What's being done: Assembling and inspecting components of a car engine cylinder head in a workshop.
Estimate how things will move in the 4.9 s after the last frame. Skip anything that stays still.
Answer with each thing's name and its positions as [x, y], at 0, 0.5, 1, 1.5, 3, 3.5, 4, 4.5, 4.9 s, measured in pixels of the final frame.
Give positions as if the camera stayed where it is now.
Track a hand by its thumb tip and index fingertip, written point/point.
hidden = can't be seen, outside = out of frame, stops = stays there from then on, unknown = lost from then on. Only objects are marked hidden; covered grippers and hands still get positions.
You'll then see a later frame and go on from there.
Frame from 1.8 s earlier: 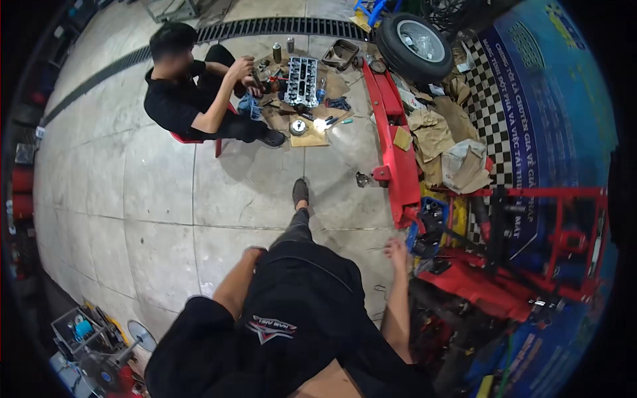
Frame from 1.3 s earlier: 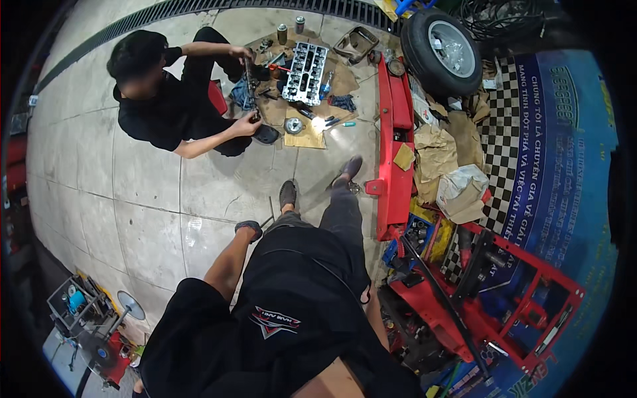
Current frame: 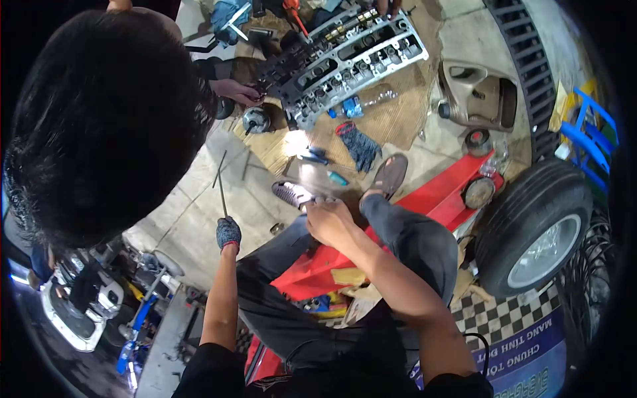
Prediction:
T-handle socket wrench: [221, 189] [224, 169] [235, 203] stops
left hand: [229, 216]/[227, 223] [262, 176]/[265, 178] [253, 187]/[246, 188] [290, 239]/[278, 226] [312, 228]/[303, 208] [312, 228]/[302, 207] [314, 233]/[304, 215] stops
right hand: [314, 216]/[315, 213] [295, 158]/[293, 150] [309, 181]/[309, 177] [326, 214]/[328, 208] [330, 205]/[327, 193] [328, 203]/[327, 196] [329, 204]/[326, 197] [330, 208]/[328, 197] [330, 209]/[327, 199]

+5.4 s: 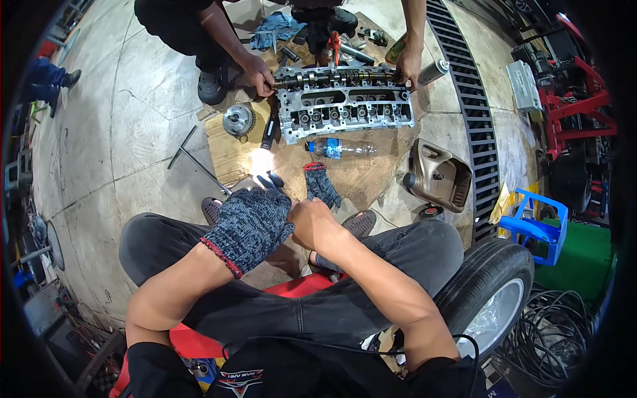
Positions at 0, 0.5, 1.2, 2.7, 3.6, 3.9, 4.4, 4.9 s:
left hand: [281, 239]/[278, 212] [281, 240]/[279, 210] [287, 228]/[280, 210] [285, 224]/[279, 213] [284, 227]/[278, 214] [283, 232]/[280, 210] [282, 235]/[279, 210] [285, 230]/[281, 209]

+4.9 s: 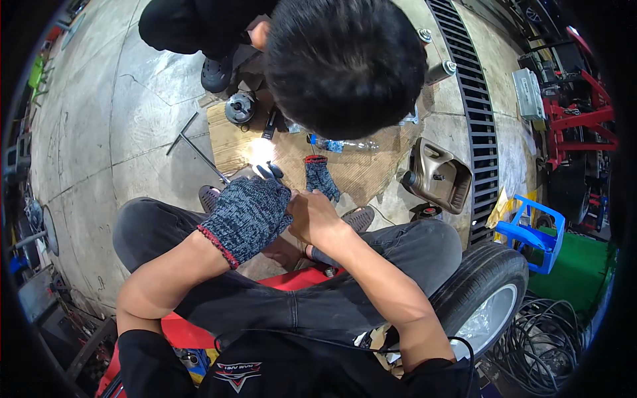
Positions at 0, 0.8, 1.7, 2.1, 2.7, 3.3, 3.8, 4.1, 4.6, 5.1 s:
black folding LED work light: [270, 124] [270, 124] [270, 124] [270, 124] [271, 123] [285, 117] [255, 105] [262, 102] [251, 110] [267, 136]
grey knit glove with red cuff: [320, 177] [320, 177] [317, 181] [314, 190] [303, 194] stops
left hand: [284, 220]/[281, 198] [284, 227]/[279, 219] [292, 235]/[290, 224] [287, 229]/[287, 219] [283, 222]/[284, 218] [273, 163]/[266, 154] [228, 163]/[223, 131] [253, 160]/[236, 116] [233, 137]/[251, 126] [242, 165]/[267, 151]
right hand: [291, 227]/[294, 215] [299, 216]/[294, 203] [312, 175]/[320, 175] [315, 175]/[321, 177] [265, 137]/[283, 140] [287, 127]/[293, 133] [252, 139]/[257, 137] [245, 142]/[262, 139] [305, 154]/[309, 166] [309, 184]/[315, 181]

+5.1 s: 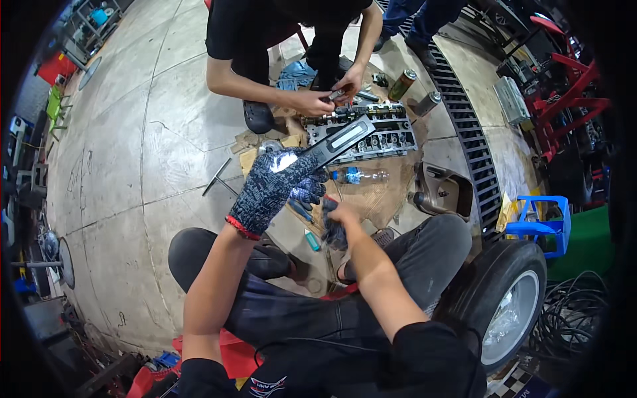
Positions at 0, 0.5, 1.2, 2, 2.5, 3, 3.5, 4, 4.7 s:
black folding LED work light: [326, 149] [344, 201] [327, 187] [321, 182] [324, 167] [334, 178] [315, 162] [334, 163] [482, 143]
grey knit glove with red cuff: [332, 225] [356, 165] [335, 175] [337, 187] [340, 185] [339, 185] [337, 194] [348, 199] [359, 203]
left hand: [306, 173]/[322, 163] [324, 199]/[331, 202] [322, 171]/[315, 179] [317, 153]/[317, 161] [306, 133]/[313, 136] [318, 159]/[325, 154] [296, 133]/[301, 135] [302, 146]/[317, 154] [351, 254]/[342, 232]
right hand: [334, 215]/[339, 212] [374, 152]/[358, 161] [339, 160]/[330, 176] [334, 165]/[327, 181] [354, 161]/[326, 172] [346, 157]/[331, 183] [351, 146]/[326, 182] [339, 164]/[347, 127] [489, 126]/[479, 128]

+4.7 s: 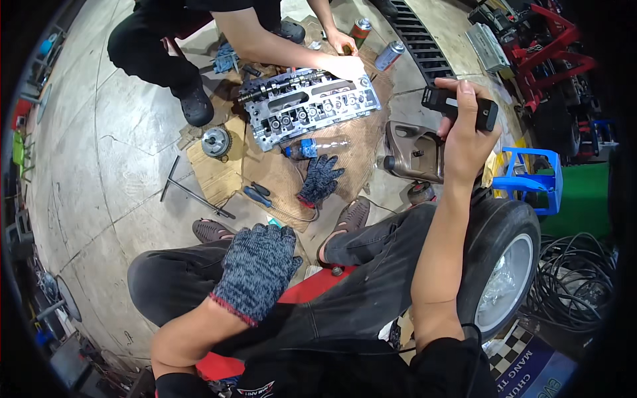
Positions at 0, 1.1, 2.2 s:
black folding LED work light: [458, 105] [417, 64] [409, 60]
left hand: [299, 264]/[286, 238] [298, 227]/[289, 206] [301, 252]/[293, 226]
right hand: [467, 84]/[452, 86] [413, 50]/[409, 54] [402, 44]/[399, 48]

